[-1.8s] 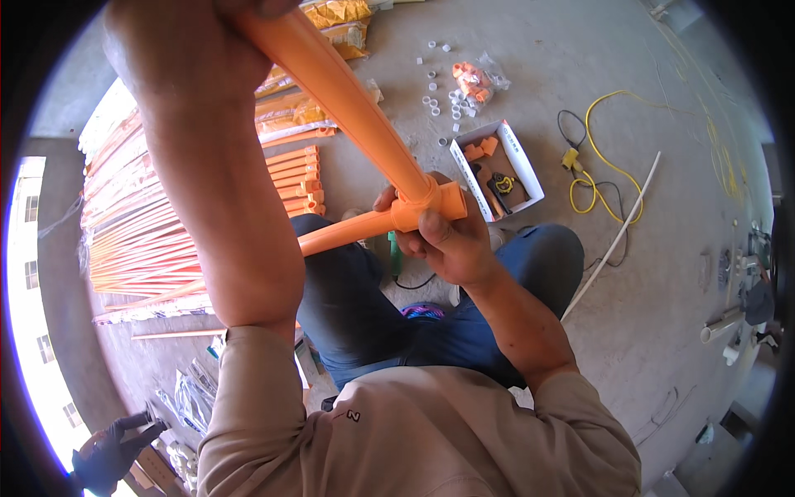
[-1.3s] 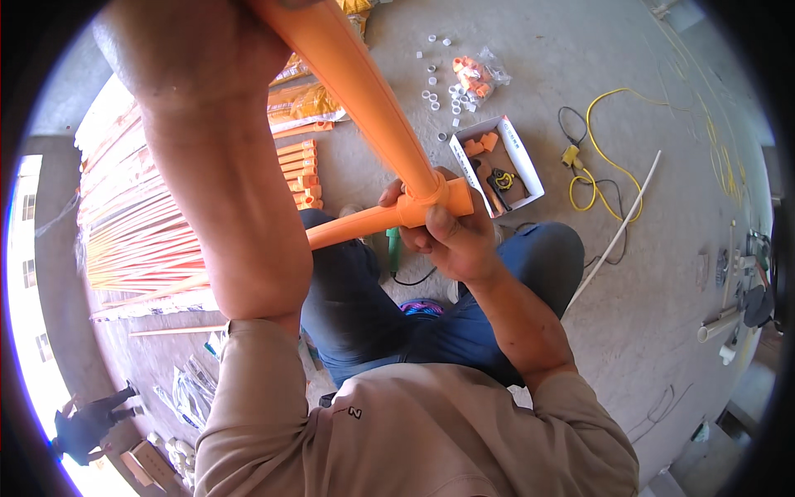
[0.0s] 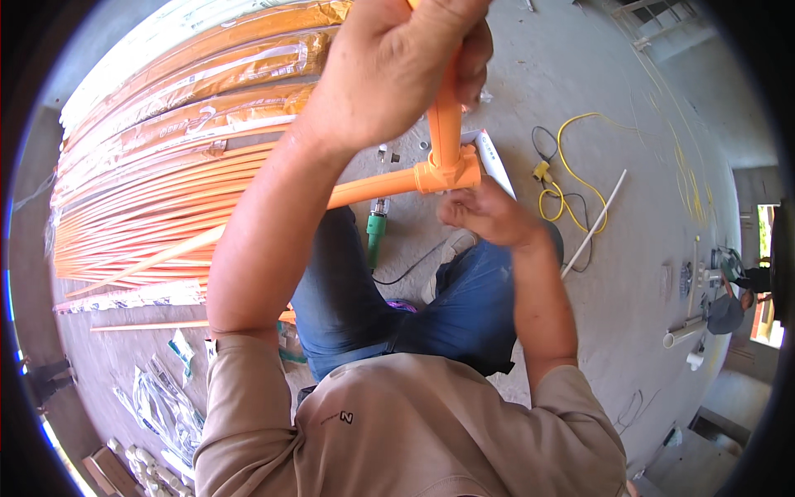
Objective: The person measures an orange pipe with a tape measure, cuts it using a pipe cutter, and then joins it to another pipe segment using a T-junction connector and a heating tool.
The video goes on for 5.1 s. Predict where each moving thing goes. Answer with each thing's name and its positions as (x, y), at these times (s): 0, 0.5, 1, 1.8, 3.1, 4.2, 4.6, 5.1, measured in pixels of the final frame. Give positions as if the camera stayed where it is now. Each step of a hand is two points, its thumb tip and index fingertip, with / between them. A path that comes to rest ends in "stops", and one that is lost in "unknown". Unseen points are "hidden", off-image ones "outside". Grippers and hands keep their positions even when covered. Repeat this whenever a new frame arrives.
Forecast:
orange pipes joined by a T-connector: (446, 171) (460, 188) (441, 170) (452, 173) (442, 164) (381, 264) (340, 259) (336, 259)
left hand: outside/(476, 32) (462, 141)/(436, 95) (446, 191)/(402, 173) (468, 188)/(427, 185) (434, 183)/(405, 173) (333, 289)/(330, 269) (380, 281)/(358, 243) (386, 283)/(362, 238)
right hand: (451, 210)/(438, 182) outside (386, 47)/(414, 73) (414, 54)/(443, 78) (375, 17)/(387, 41) (302, 22)/(298, 51) (340, 21)/(317, 37) (353, 18)/(332, 56)

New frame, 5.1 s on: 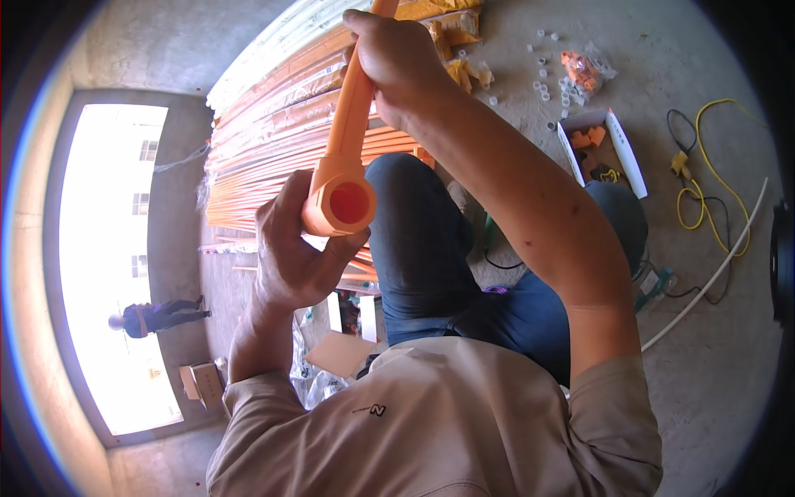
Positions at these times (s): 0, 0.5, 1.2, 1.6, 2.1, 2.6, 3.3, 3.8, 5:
orange pipes joined by a T-connector: (338, 199) (424, 201) (436, 112) (445, 109) (457, 113) (460, 110) (463, 109) (467, 108) (476, 115)
left hand: (367, 220)/(341, 178) (437, 230)/(431, 182) (480, 131)/(472, 108) (495, 128)/(488, 121) (511, 121)/(492, 130) (506, 114)/(492, 122) (501, 119)/(497, 114) (490, 118)/(494, 111) (495, 125)/(478, 130)
right hand: (344, 14)/(340, 47) (325, 10)/(343, 51) (303, 76)/(323, 77) (332, 43)/(342, 46) (354, 52)/(370, 55) (360, 41)/(377, 45) (360, 59)/(369, 52) (360, 54)/(376, 50) (397, 49)/(405, 46)

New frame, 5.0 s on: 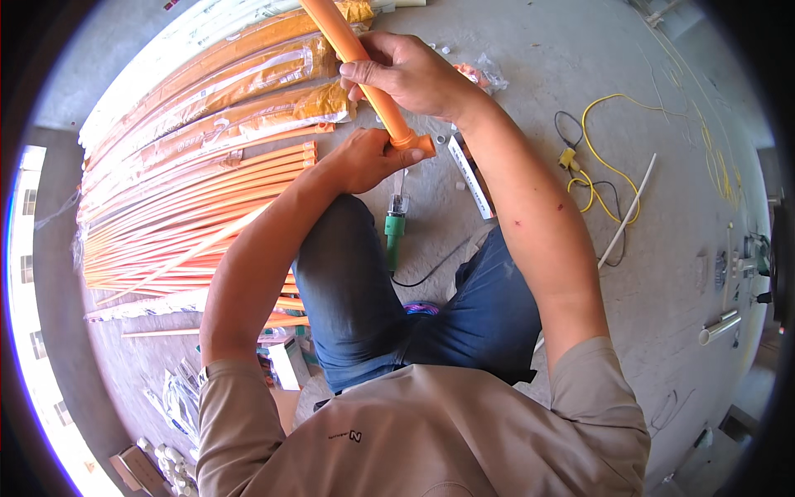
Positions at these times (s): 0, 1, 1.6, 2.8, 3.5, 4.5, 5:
orange pipes joined by a T-connector: (409, 144) (417, 149) (418, 142) (374, 127) (377, 148) (351, 205) (348, 208)
left hand: (423, 152)/(397, 156) (425, 165)/(405, 161) (426, 158)/(406, 155) (311, 157)/(310, 157) (316, 178)/(317, 177) (348, 214)/(349, 204) (353, 215)/(348, 204)
right hand: (340, 66)/(341, 62) (391, 77)/(386, 86) (393, 89)/(392, 105) (365, 90)/(365, 103) (368, 111)/(365, 128) (471, 241)/(481, 244) (496, 198)/(505, 185)

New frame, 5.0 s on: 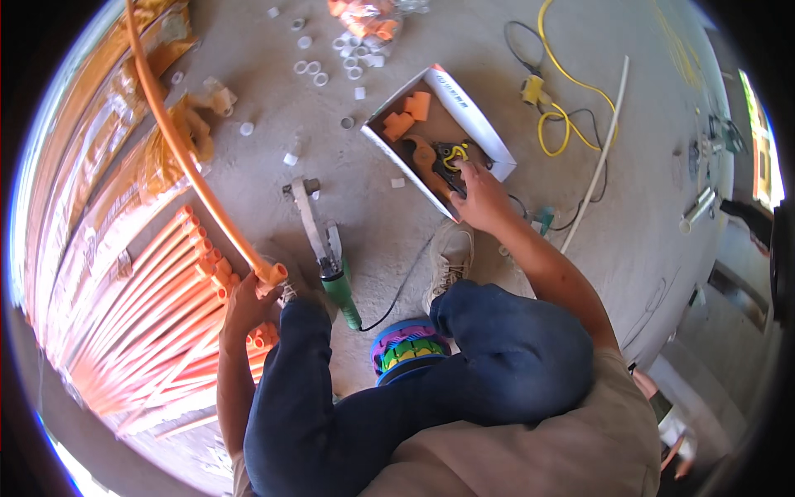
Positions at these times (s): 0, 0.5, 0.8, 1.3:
orange pipes joined by a T-connector: (270, 276) (276, 273) (284, 267) (290, 274)
orange-handled pipe cutter: (431, 171) (443, 151) (423, 146) (199, 202)
left hand: (280, 285)/(268, 266) (281, 290)/(261, 272) (291, 295)/(291, 300) (271, 280)/(283, 262)
right hand: (453, 187)/(462, 162) (470, 173)/(475, 149) (465, 161)/(467, 144) (222, 203)/(234, 203)

